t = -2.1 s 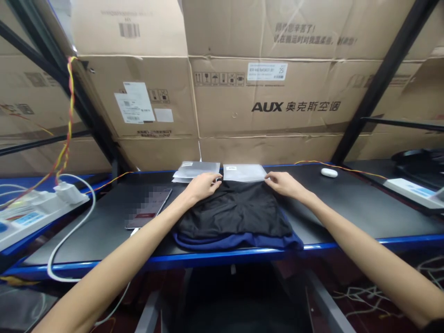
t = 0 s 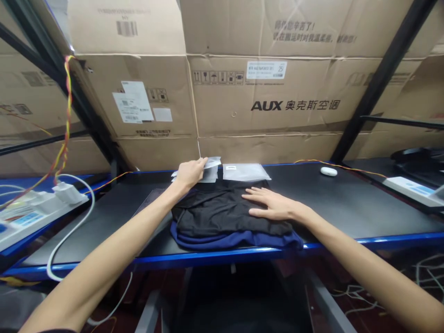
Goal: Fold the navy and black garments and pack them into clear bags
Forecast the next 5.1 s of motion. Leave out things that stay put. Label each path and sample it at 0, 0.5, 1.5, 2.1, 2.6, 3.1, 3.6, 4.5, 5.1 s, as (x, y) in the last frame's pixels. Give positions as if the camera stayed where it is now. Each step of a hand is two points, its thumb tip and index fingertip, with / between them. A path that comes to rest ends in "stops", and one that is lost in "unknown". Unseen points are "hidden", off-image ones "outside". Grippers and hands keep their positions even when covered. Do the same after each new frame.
clear plastic bag with label: (203, 166) (231, 190) (233, 191) (234, 189) (233, 188) (229, 188) (231, 188) (238, 186) (234, 185)
black garment: (203, 167) (233, 190) (234, 192) (235, 188) (235, 187) (231, 187) (233, 187) (233, 190) (234, 205)
left hand: (201, 170)/(208, 160) (234, 200)/(245, 189) (205, 200)/(211, 200) (207, 199)/(212, 200) (206, 198)/(212, 200) (199, 190)/(206, 192) (212, 202)/(221, 202) (234, 196)/(242, 181) (205, 207)/(232, 206)
right hand: (251, 214)/(242, 196) (258, 206)/(252, 194) (257, 202)/(250, 188) (213, 206)/(217, 205) (222, 203)/(225, 204) (256, 195)/(256, 196) (259, 195)/(261, 198) (258, 202)/(256, 201) (261, 198)/(262, 199)

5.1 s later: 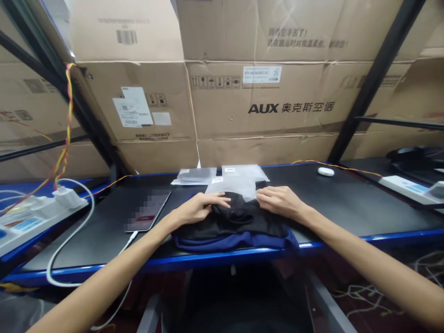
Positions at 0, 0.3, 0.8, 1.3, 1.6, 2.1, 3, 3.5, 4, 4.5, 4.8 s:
clear plastic bag with label: (232, 187) (231, 186) (236, 172) (239, 172) stops
black garment: (232, 206) (229, 213) (228, 214) (230, 213) (231, 202) (238, 202) (250, 193) (254, 200) (253, 196) (238, 199) (240, 199)
left hand: (204, 209)/(230, 208) (203, 218)/(226, 214) (203, 219)/(226, 215) (207, 215)/(229, 208) (211, 205)/(227, 194) (235, 216)/(245, 197) (243, 197)/(245, 191) (267, 212)/(257, 203) (251, 197)/(252, 188) (211, 207)/(215, 199) (230, 207)/(227, 195)
right hand: (260, 199)/(261, 200) (257, 199)/(249, 191) (257, 179)/(248, 176) (257, 179)/(251, 174) (260, 197)/(252, 190) (264, 202)/(256, 197) (268, 204)/(259, 195) (271, 193)/(262, 190) (270, 204)/(261, 195) stops

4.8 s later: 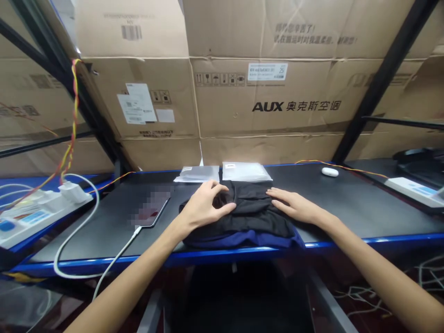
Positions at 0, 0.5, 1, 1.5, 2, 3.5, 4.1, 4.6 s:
black garment: (243, 198) (240, 196) (232, 198) (235, 199) (236, 201) (238, 206) (237, 208) (237, 211)
left hand: (233, 206)/(230, 193) (214, 188)/(215, 184) (186, 199)/(187, 190) (204, 200)/(207, 193) (199, 202)/(202, 202) (221, 182)/(225, 182) (228, 213)/(231, 193) (229, 216)/(231, 195)
right hand: (273, 202)/(265, 194) (274, 202)/(265, 194) (274, 202)/(265, 194) (272, 205)/(266, 202) (286, 207)/(283, 206) (267, 187)/(277, 188) (251, 211)/(242, 192) (252, 217)/(242, 196)

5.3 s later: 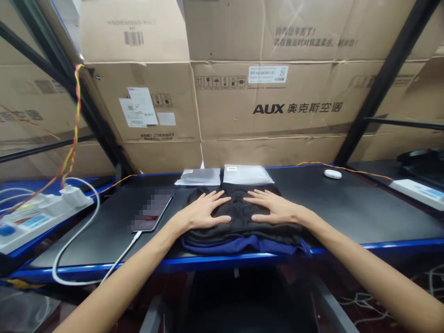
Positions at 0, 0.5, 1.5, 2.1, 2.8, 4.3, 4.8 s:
clear plastic bag with label: (200, 177) (202, 176) (234, 191) (233, 192) (234, 190) hidden (230, 187)
black garment: (202, 176) (205, 175) (235, 190) (232, 191) (234, 189) hidden (232, 185)
left hand: (229, 221)/(232, 198) (200, 186)/(210, 178) (230, 203)/(241, 196) (201, 204)/(209, 203) (205, 205)/(207, 205) (193, 191)/(202, 190) (225, 204)/(232, 199)

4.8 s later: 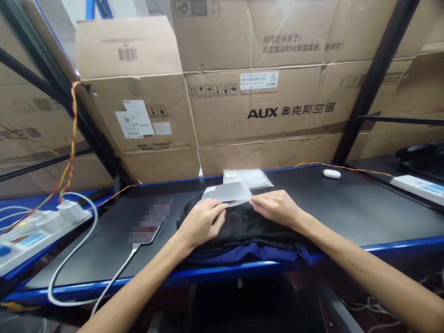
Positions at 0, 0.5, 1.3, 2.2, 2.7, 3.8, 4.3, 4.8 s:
clear plastic bag with label: (228, 194) (231, 195) (230, 194) (242, 177) stops
black garment: (229, 192) (227, 198) (236, 225) (236, 221) (244, 203) (255, 196) (262, 205) (259, 204)
left hand: (224, 212)/(231, 206) (228, 206)/(233, 190) (217, 230)/(232, 228) (212, 231)/(234, 222) (231, 207)/(239, 197) (249, 203)/(251, 197) (277, 218)/(266, 208) (257, 202)/(261, 191)

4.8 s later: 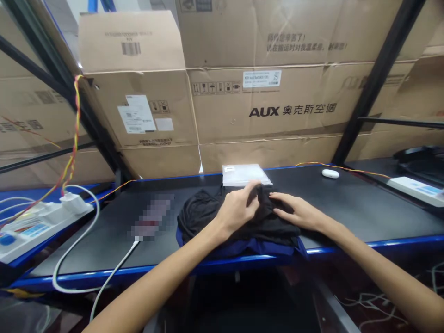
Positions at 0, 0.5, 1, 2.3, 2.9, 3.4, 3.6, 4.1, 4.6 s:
black garment: (258, 201) (244, 203) (248, 205) (235, 205) (236, 209) (238, 214) (238, 214) (238, 208) (241, 212)
left hand: (256, 198)/(260, 188) (221, 209)/(220, 210) (244, 214)/(242, 209) (203, 204)/(208, 199) (194, 216)/(198, 216) (205, 218)/(204, 224) (211, 202)/(219, 198) (220, 184)/(218, 188) (222, 190)/(222, 182)
right hand: (276, 210)/(268, 197) (276, 210)/(268, 198) (276, 206)/(268, 198) (271, 210)/(267, 205) (287, 218)/(282, 219) (281, 218)/(275, 219) (277, 201)/(269, 195) (275, 186)/(272, 189) (267, 188)/(269, 186)

